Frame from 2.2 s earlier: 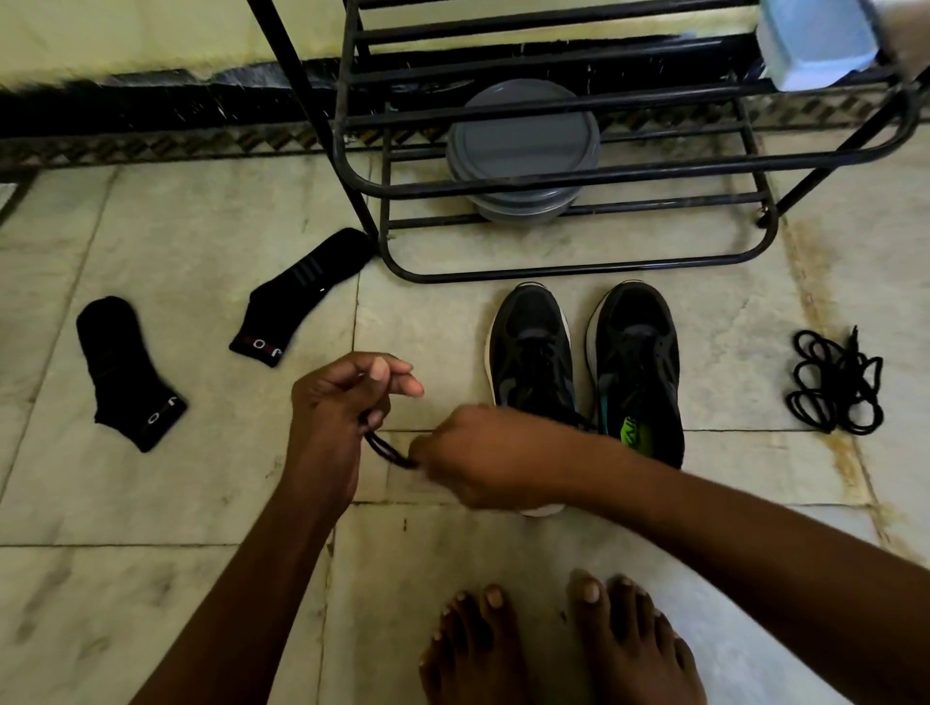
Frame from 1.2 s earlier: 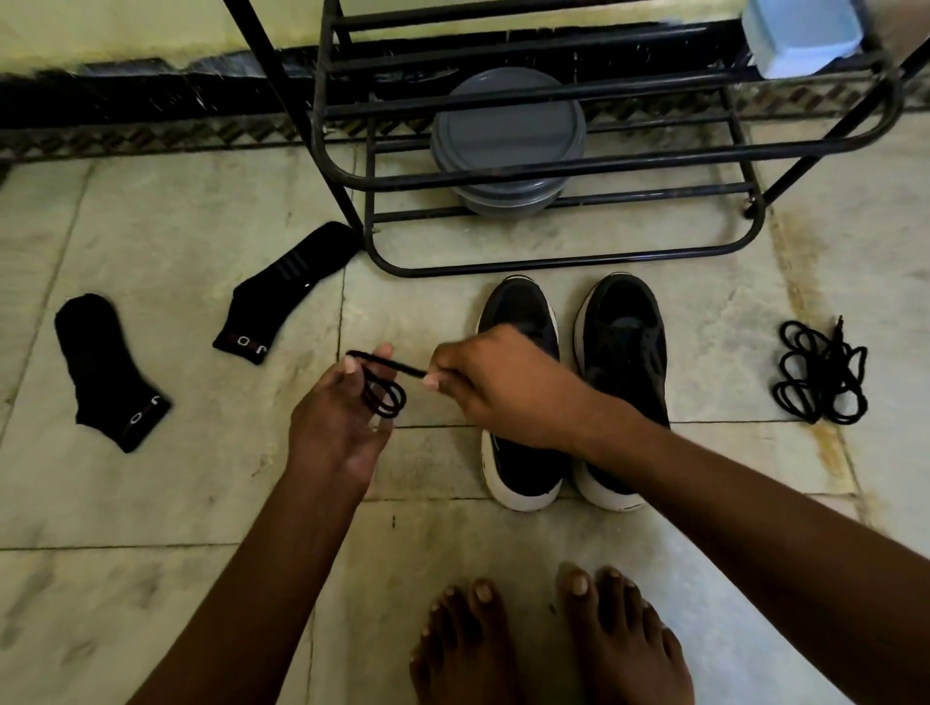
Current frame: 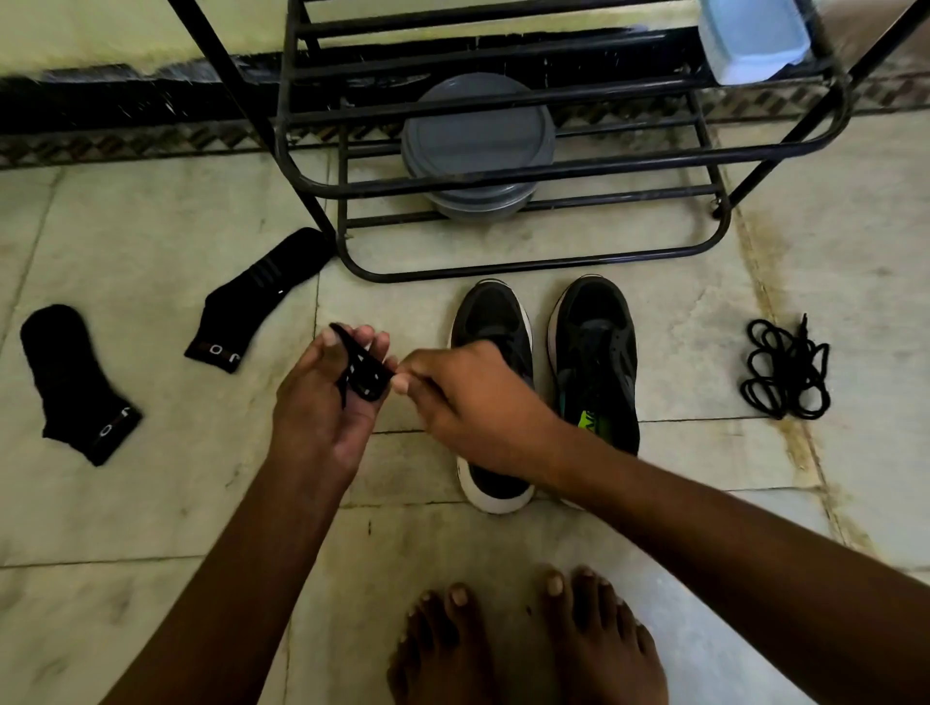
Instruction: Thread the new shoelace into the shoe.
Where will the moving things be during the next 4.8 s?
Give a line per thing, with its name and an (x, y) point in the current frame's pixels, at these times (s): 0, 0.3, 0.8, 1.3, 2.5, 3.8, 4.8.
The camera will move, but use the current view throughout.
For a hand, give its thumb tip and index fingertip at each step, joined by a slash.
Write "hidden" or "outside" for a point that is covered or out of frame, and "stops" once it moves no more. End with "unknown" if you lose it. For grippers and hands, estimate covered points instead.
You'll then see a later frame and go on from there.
black shoelace: (365, 372) (357, 375) (368, 379) (383, 379) (387, 352) (705, 438) (725, 480)
left hand: (341, 331)/(357, 332) (343, 319)/(362, 329) (358, 333)/(363, 326) (326, 351)/(332, 367) (362, 312)/(354, 313) (648, 437)/(668, 430) (601, 341)/(608, 336)
right hand: (401, 374)/(414, 398) (400, 409)/(408, 443) (412, 392)/(420, 413) (446, 350)/(453, 359) (407, 387)/(370, 305) (705, 278)/(696, 294) (637, 338)/(635, 351)

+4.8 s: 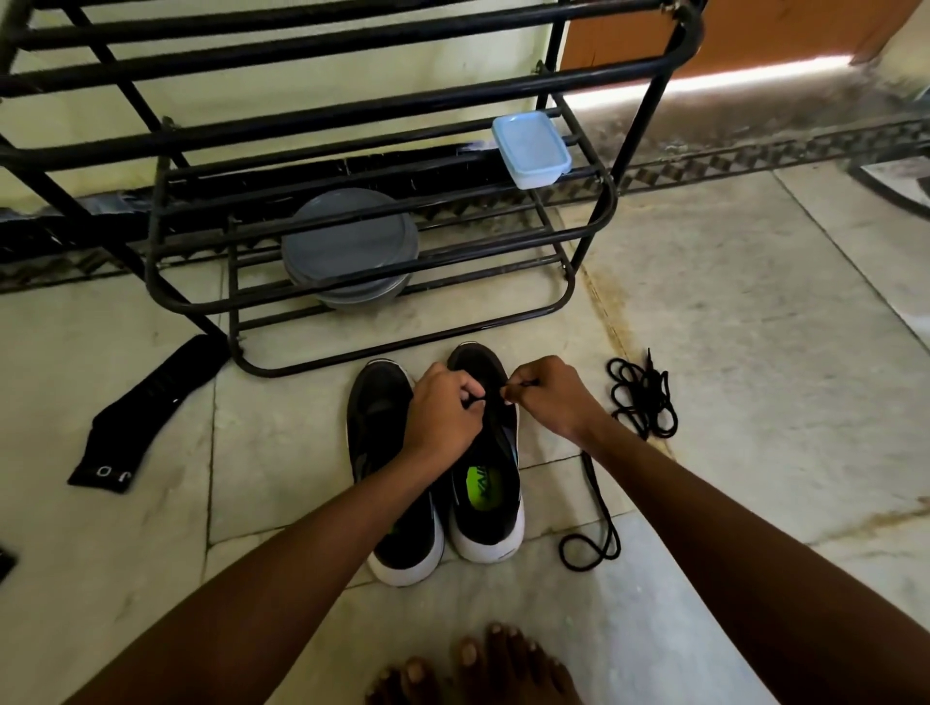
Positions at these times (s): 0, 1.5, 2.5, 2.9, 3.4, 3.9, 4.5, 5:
black shoelace: (599, 506) (601, 509) (603, 511) (603, 519) (599, 501) (567, 483) (524, 434) (525, 423)
left hand: (479, 400)/(483, 394) (482, 405)/(479, 390) (482, 394)/(483, 387) (485, 391)/(487, 388) (480, 395)/(485, 390) (425, 365)/(430, 365) (386, 308)/(396, 355) (450, 415)/(436, 448)
right hand: (507, 392)/(508, 404) (508, 385)/(513, 400) (497, 387)/(506, 393) (496, 386)/(504, 393) (494, 362)/(502, 370) (476, 354)/(480, 372) stops

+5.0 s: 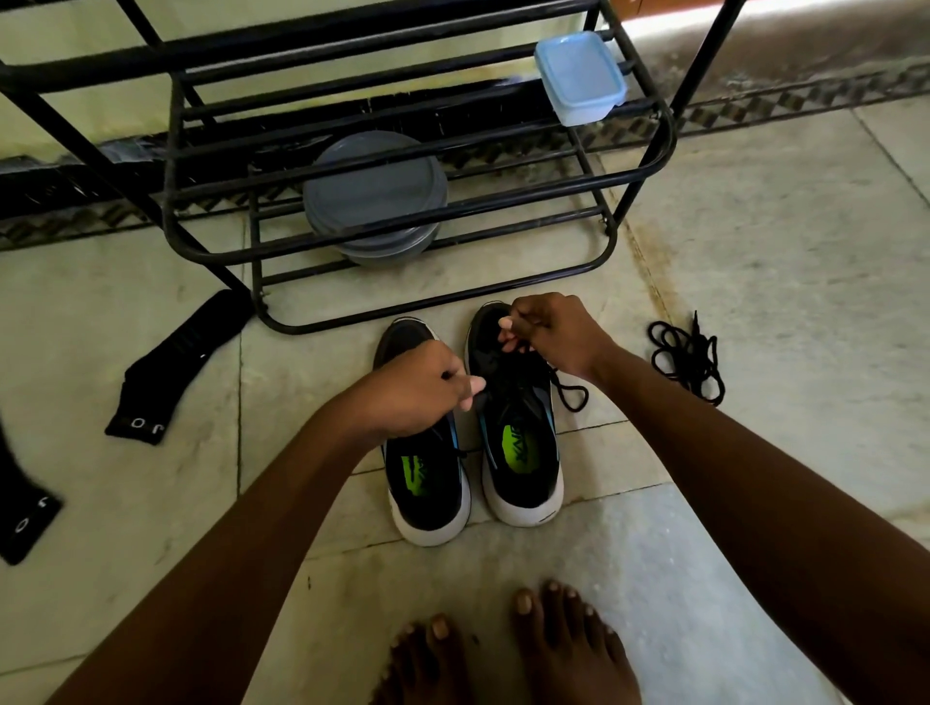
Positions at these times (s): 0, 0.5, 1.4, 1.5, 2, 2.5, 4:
black shoelace: (559, 388) (557, 381) (504, 339) (481, 329) (461, 308) (493, 335) (481, 343)
left hand: (481, 378)/(465, 411) (506, 419)/(522, 445) (531, 382)/(513, 360) (535, 349)/(517, 348) (387, 303)/(386, 294) (488, 326)/(480, 297) (476, 366)/(473, 364)
right hand: (505, 320)/(508, 337) (500, 313)/(503, 334) (508, 297)/(490, 302) (508, 288)/(486, 292) (560, 300)/(547, 304) (496, 315)/(498, 313) (545, 339)/(531, 336)

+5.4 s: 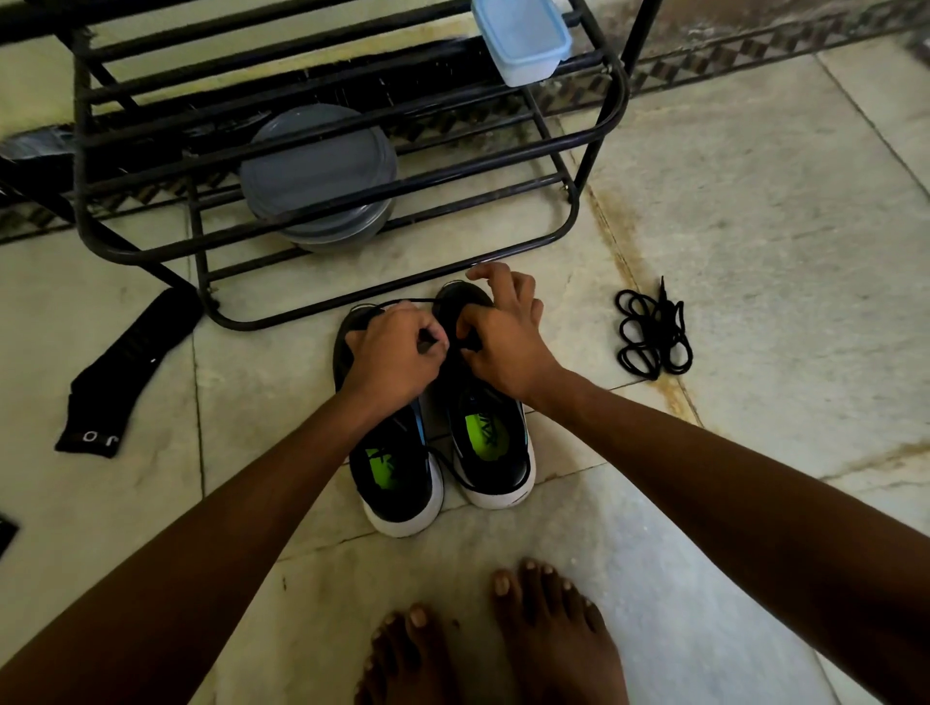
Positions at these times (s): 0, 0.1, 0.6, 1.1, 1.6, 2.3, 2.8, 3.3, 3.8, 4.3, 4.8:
black shoelace: (442, 331) (443, 330) (451, 340) (465, 343) (500, 342) (480, 330) (441, 308) (461, 328) (398, 384) (393, 391) (392, 293)
left hand: (440, 344)/(447, 348) (439, 341)/(444, 345) (446, 347)/(448, 327) (453, 356)/(433, 305) (445, 351)/(433, 304) (448, 356)/(442, 298) (402, 297)/(403, 317) (458, 348)/(462, 321) (334, 360)/(336, 367) (334, 374)/(309, 372) (314, 228)/(327, 209)
right hand: (462, 355)/(464, 343) (462, 357)/(466, 345) (471, 344)/(469, 330) (506, 321)/(514, 302) (513, 266)/(522, 303) (480, 301)/(497, 309) (494, 315)/(504, 321) (474, 313)/(491, 343) (442, 458)/(420, 424) (429, 420)/(415, 393) (467, 273)/(443, 303)

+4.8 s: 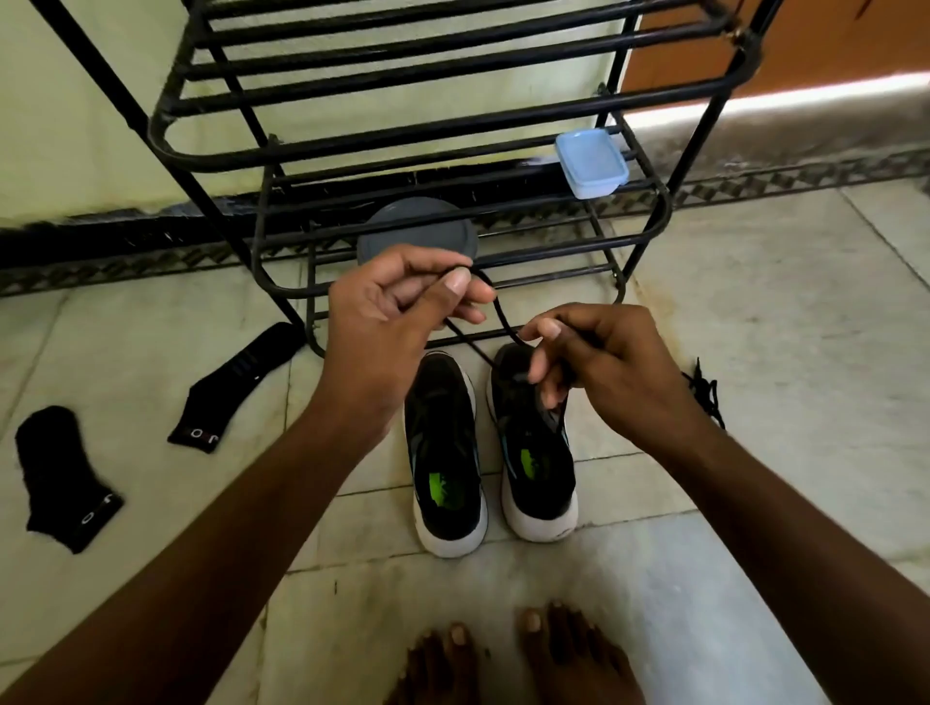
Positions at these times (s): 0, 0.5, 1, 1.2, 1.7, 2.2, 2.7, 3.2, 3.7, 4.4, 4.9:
black shoelace: (494, 331) (503, 389) (545, 373) (552, 342) (565, 263) (572, 238) (561, 217) (559, 203) (555, 207) (559, 213) (569, 357)
left hand: (455, 281)/(462, 271) (494, 331)/(499, 322) (516, 316)/(499, 317) (510, 252)/(501, 239) (503, 171)/(508, 150) (481, 72)/(500, 54) (489, 5)/(523, 13) outside outside outside (510, 300)/(505, 318)
right hand: (547, 324)/(526, 344) (588, 498)/(600, 526) (599, 340)/(594, 375) (613, 221)/(595, 271) (603, 20)/(567, 81) (587, 22)/(588, 18) (567, 0)/outside (566, 5)/outside (561, 23)/outside (556, 63)/(606, 32) (556, 291)/(572, 296)

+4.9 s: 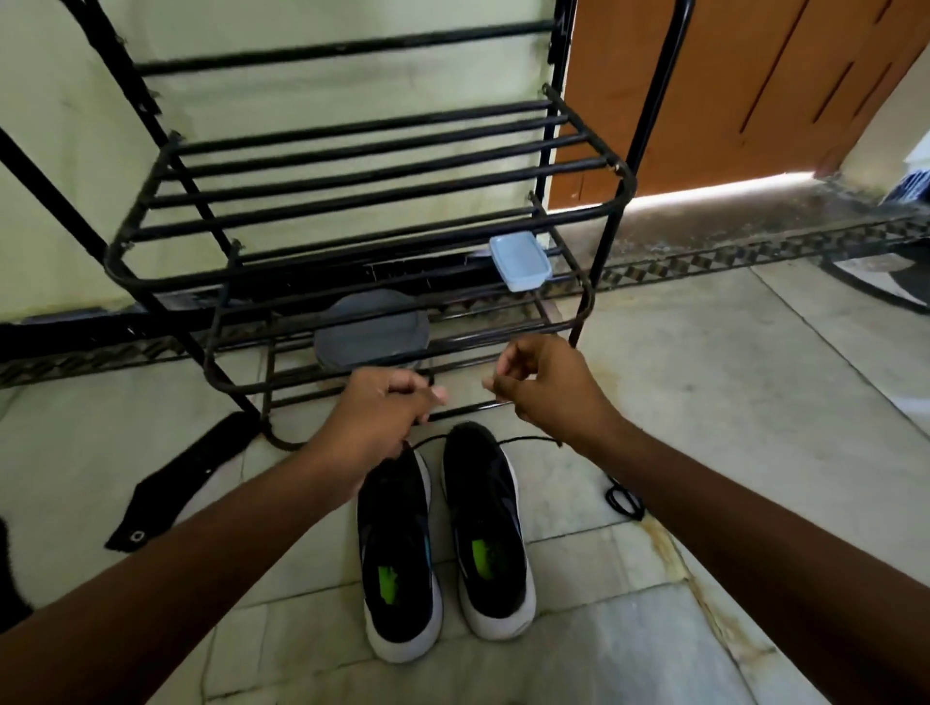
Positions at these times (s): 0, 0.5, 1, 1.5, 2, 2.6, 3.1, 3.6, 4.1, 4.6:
black shoelace: (501, 442) (525, 479) (478, 469) (505, 489) (520, 499) (491, 472) (471, 476) (500, 488) (504, 469) (475, 361)
left hand: (443, 392)/(439, 408) (453, 472)/(472, 441) (473, 494)/(463, 499) (462, 484)/(454, 464) (460, 482)/(453, 454) (460, 480)/(465, 441) (462, 483)/(466, 454) (467, 484)/(468, 452) (444, 412)/(457, 432) (407, 225)/(420, 212)
right hand: (487, 380)/(502, 384) (487, 441)/(481, 448) (475, 466)/(476, 459) (475, 468)/(473, 470) (486, 463)/(482, 463) (501, 444)/(503, 466) (478, 482)/(481, 490) (490, 481)/(491, 491) (527, 385)/(514, 387) (495, 228)/(486, 219)

